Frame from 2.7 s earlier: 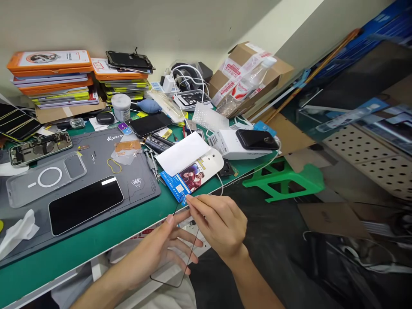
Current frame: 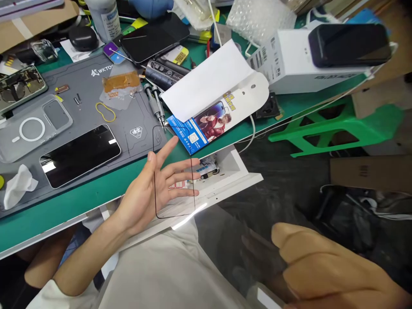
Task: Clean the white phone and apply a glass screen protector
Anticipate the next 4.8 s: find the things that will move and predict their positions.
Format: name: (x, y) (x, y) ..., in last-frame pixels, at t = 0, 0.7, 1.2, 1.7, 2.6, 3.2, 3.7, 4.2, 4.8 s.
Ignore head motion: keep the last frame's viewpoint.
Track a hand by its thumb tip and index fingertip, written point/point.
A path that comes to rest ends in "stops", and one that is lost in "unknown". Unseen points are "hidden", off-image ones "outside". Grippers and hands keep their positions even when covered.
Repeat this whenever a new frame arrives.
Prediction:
black-edged glass screen protector: (174, 172) (168, 174) (155, 196) (147, 199) (159, 198) (146, 199) (123, 206) (99, 177) (92, 164)
clear backing film with blue tab: (241, 270) (299, 169) (346, 88) (283, 63) hidden hidden hidden hidden hidden
left hand: (153, 148)/(176, 137) (147, 151)/(170, 140) (134, 172)/(172, 160) (128, 172)/(164, 165) (156, 205)/(170, 175) (152, 212)/(134, 190) (129, 226)/(113, 199) unknown

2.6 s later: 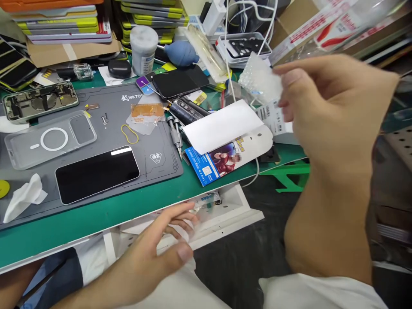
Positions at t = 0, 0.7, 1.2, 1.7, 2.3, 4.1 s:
black-edged glass screen protector: (183, 230) (178, 233) (149, 236) (124, 198) (111, 180) hidden
left hand: (184, 239)/(192, 205) (177, 246)/(163, 220) (152, 260)/(138, 226) unknown
right hand: (285, 82)/(274, 73) (202, 286)/(174, 207) (167, 246)/(150, 216) (149, 202)/(132, 162) (131, 181)/(109, 152) unknown

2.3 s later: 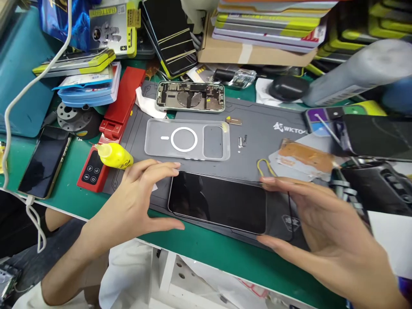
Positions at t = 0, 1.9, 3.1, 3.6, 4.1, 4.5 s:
crumpled white cleaning wipe: (153, 186) (145, 176) (145, 181) (143, 176) hidden hidden
left hand: (178, 223)/(177, 178) (134, 198)/(149, 178) (137, 194)/(147, 188) (143, 196)/(149, 175) (183, 219)/(174, 165) (178, 209)/(179, 159)

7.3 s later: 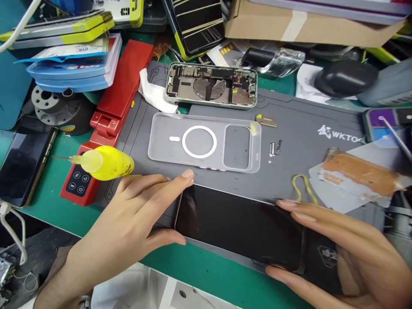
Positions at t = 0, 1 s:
left hand: (184, 234)/(188, 178) (175, 225)/(189, 179)

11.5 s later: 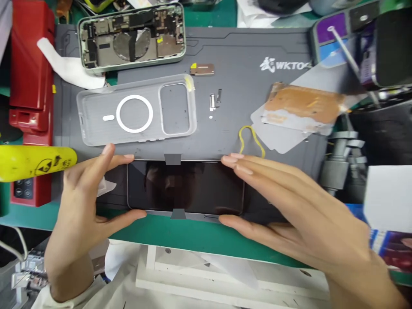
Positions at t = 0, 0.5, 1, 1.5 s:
black-edged glass screen protector: (186, 185) (182, 194) stops
left hand: (142, 203)/(112, 141) (146, 208)/(115, 147) (144, 208)/(113, 150) (143, 208)/(114, 151)
right hand: (221, 206)/(233, 163) (222, 204)/(232, 168) (223, 204)/(227, 171) (224, 204)/(228, 170)

